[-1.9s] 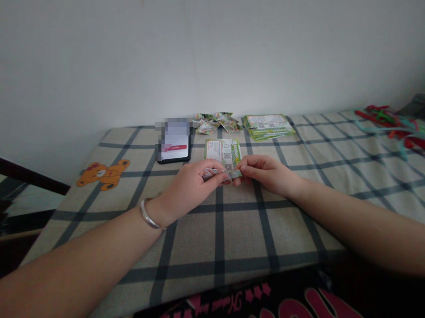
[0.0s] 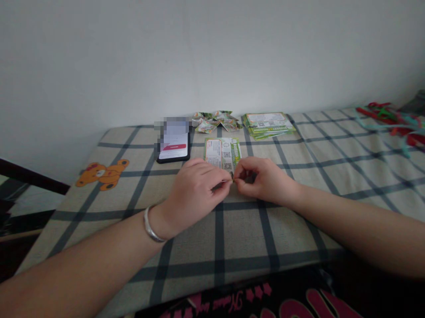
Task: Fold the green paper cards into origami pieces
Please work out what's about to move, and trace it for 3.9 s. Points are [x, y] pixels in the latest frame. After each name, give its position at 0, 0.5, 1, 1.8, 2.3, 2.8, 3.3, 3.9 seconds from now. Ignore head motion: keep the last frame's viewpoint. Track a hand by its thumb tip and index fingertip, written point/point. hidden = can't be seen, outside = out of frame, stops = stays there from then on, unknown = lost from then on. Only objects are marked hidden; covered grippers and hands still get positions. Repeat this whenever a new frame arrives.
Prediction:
partly folded green paper card: [229, 178] [225, 178] [225, 175] [226, 168] [227, 169] [225, 169] [224, 171] [227, 170]
left hand: [227, 180]/[226, 185] [225, 178]/[227, 182] [224, 177]/[227, 178] [220, 174]/[225, 161] [223, 175]/[227, 173] [214, 169]/[225, 159] [217, 170]/[226, 163] [222, 170]/[225, 167]
right hand: [239, 183]/[237, 184] [240, 179]/[237, 178] [238, 177]/[234, 175] [241, 162]/[242, 164] [241, 162]/[240, 157] [241, 176]/[233, 173] [233, 186]/[232, 178] [237, 173]/[240, 174]

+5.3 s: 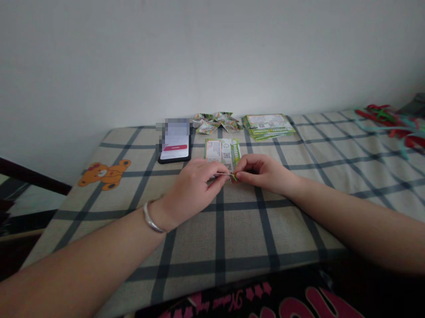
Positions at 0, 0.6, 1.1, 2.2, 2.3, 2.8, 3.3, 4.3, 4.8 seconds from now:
partly folded green paper card: [227, 175] [228, 178] [225, 178] [223, 167] [222, 166] [224, 155] [231, 151] [224, 150] [226, 150]
left hand: [226, 176]/[227, 178] [229, 179]/[227, 182] [228, 178]/[227, 181] [221, 166]/[221, 165] [220, 165]/[220, 163] [216, 165]/[222, 147] [228, 164]/[232, 142] [227, 161]/[226, 146] [227, 161]/[226, 147]
right hand: [235, 178]/[237, 178] [236, 182]/[237, 183] [238, 183]/[239, 181] [230, 173]/[234, 170] [228, 170]/[234, 170] [234, 151]/[240, 152] [237, 145]/[242, 146] [226, 157]/[226, 149] [227, 158]/[224, 146]

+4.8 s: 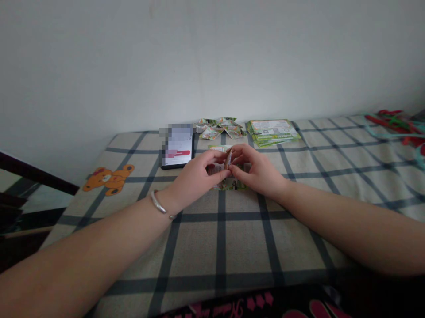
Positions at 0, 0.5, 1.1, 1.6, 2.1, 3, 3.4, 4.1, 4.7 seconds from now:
partly folded green paper card: [228, 160] [226, 158] [229, 165] [226, 162] [225, 167] [228, 174] [229, 175] [227, 173] [225, 173]
left hand: [230, 171]/[229, 156] [229, 170]/[227, 155] [227, 173]/[229, 156] [228, 173]/[226, 156] [222, 173]/[225, 159] [222, 177]/[233, 170] [222, 179]/[232, 173] [223, 182]/[226, 166] [218, 180]/[220, 173]
right hand: [230, 168]/[227, 156] [228, 167]/[225, 154] [232, 172]/[231, 159] [229, 170]/[228, 160] [233, 169]/[224, 162] [238, 174]/[229, 171] [237, 176]/[231, 176] [238, 177]/[234, 177] [234, 174]/[234, 173]

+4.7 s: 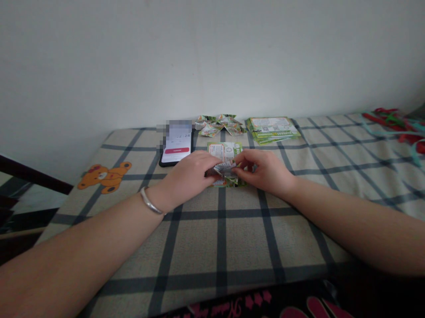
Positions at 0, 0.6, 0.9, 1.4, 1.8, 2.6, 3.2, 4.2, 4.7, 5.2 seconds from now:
partly folded green paper card: [226, 170] [228, 170] [230, 170] [228, 166] [230, 161] [233, 166] [231, 170] [225, 164] [228, 167] [225, 167]
left hand: [218, 177]/[221, 170] [213, 167]/[222, 162] [226, 175]/[226, 160] [222, 172]/[225, 154] [223, 171]/[226, 146] [227, 172]/[228, 155] [232, 182]/[232, 160] [229, 168]/[228, 164] [229, 169]/[225, 156] [223, 165]/[220, 152]
right hand: [235, 170]/[236, 169] [238, 166]/[239, 166] [237, 165]/[239, 164] [240, 171]/[236, 167] [241, 159]/[234, 156] [234, 161]/[231, 154] [234, 164]/[236, 159] [229, 163]/[230, 163] [232, 161]/[236, 153] [232, 178]/[229, 171]

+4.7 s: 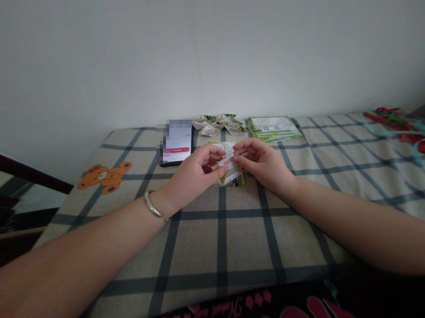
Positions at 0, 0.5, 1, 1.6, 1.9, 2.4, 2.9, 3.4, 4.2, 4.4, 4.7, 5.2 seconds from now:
left hand: [229, 169]/[225, 156] [223, 164]/[219, 152] [226, 164]/[225, 152] [221, 170]/[222, 159] [221, 170]/[222, 162] [219, 173]/[221, 166] [216, 174]/[215, 174] [215, 173]/[215, 171] [214, 173]/[216, 175] stops
right hand: [232, 160]/[236, 152] [232, 177]/[229, 170] [238, 165]/[236, 166] [241, 166]/[241, 167] [241, 167]/[239, 165] [238, 170]/[234, 166] [240, 173]/[239, 175] [238, 173]/[236, 173] [239, 178]/[232, 180] [238, 179]/[232, 181] [238, 180]/[233, 183] [239, 180]/[226, 184]

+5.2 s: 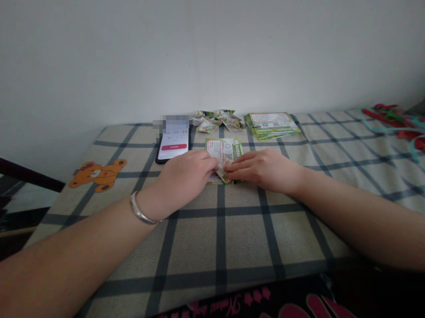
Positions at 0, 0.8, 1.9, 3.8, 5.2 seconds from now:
left hand: [210, 169]/[212, 172] [211, 181]/[216, 177] [218, 187]/[226, 178] [214, 175]/[220, 174] [221, 175]/[216, 172]
right hand: [238, 178]/[225, 182] [242, 177]/[227, 180] [245, 176]/[240, 177] [243, 178]/[229, 171] [238, 177]/[233, 173]

